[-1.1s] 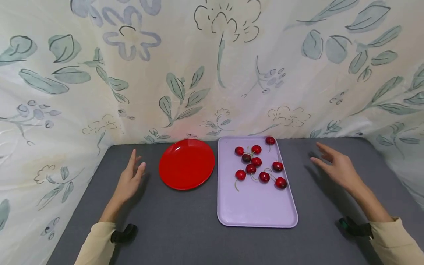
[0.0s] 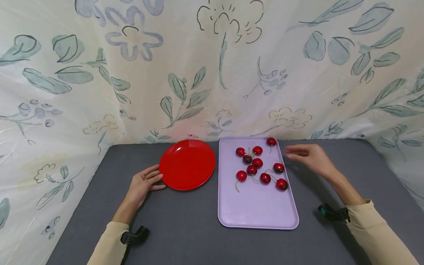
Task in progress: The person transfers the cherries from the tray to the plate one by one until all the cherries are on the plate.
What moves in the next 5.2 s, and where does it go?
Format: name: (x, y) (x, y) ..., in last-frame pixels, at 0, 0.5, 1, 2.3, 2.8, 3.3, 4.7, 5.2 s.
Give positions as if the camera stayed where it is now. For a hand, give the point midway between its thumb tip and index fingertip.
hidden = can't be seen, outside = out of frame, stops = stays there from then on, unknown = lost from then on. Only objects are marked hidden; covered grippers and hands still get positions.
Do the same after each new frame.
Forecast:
dark red cherry: (279, 168) (279, 168) (279, 168) (237, 144) (214, 150) (195, 153) (193, 156) (193, 156)
right hand: (289, 153) (281, 155) (280, 156) (247, 134) (223, 141) (205, 144) (203, 132) (235, 133)

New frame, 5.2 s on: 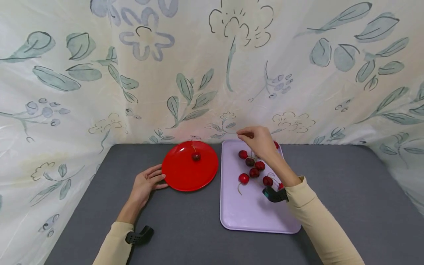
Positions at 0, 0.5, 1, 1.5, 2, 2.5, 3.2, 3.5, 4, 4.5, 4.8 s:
dark red cherry: (276, 145) (275, 145) (274, 146) (272, 143) (249, 133) (227, 133) (200, 146) (198, 147) (197, 148) stops
right hand: (240, 135) (271, 146) (278, 152) (276, 151) (257, 142) (234, 142) (207, 153) stops

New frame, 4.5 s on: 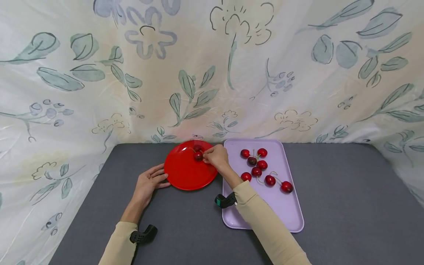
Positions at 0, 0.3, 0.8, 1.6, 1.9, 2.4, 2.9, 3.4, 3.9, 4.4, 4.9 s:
dark red cherry: (270, 180) (270, 180) (270, 180) (270, 180) (270, 180) (270, 180) (268, 178) (268, 178) (262, 166) (241, 152) (220, 149)
right hand: (205, 154) (206, 154) (207, 150) (242, 146) (262, 154) (274, 171) (275, 174) (275, 175) (270, 167) (251, 154) (228, 153)

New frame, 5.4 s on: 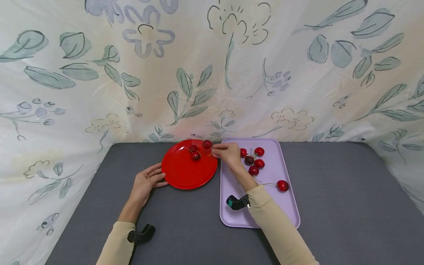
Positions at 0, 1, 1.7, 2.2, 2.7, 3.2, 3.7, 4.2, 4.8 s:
red cherry: (282, 185) (282, 185) (282, 185) (282, 185) hidden hidden hidden (281, 189) (243, 182)
right hand: (214, 148) (208, 152) (204, 148) (223, 168) (260, 181) (267, 186) (268, 189) (270, 182) (249, 171)

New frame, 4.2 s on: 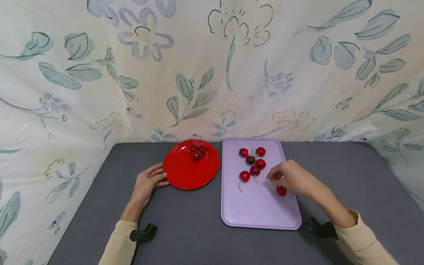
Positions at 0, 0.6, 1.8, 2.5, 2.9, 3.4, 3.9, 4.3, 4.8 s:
red cherry: (282, 190) (244, 182) (204, 156) (203, 160) (204, 165) stops
right hand: (271, 183) (250, 171) (218, 150) (216, 151) (219, 149) (235, 149) (257, 169) (259, 181) (260, 180)

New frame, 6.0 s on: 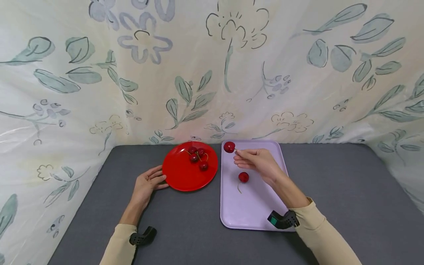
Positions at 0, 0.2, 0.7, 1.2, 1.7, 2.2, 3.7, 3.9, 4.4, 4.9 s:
dark red cherry: (229, 147) (222, 146) (204, 154) (203, 157) stops
red cherry: (243, 177) (243, 177) (243, 177) (243, 177) (243, 177) (243, 177) (243, 172) (245, 172) (242, 167) (225, 153)
right hand: (238, 153) (230, 151) (213, 156) (210, 160) (211, 159) (225, 155) (242, 186) (247, 186) (251, 180) (234, 164)

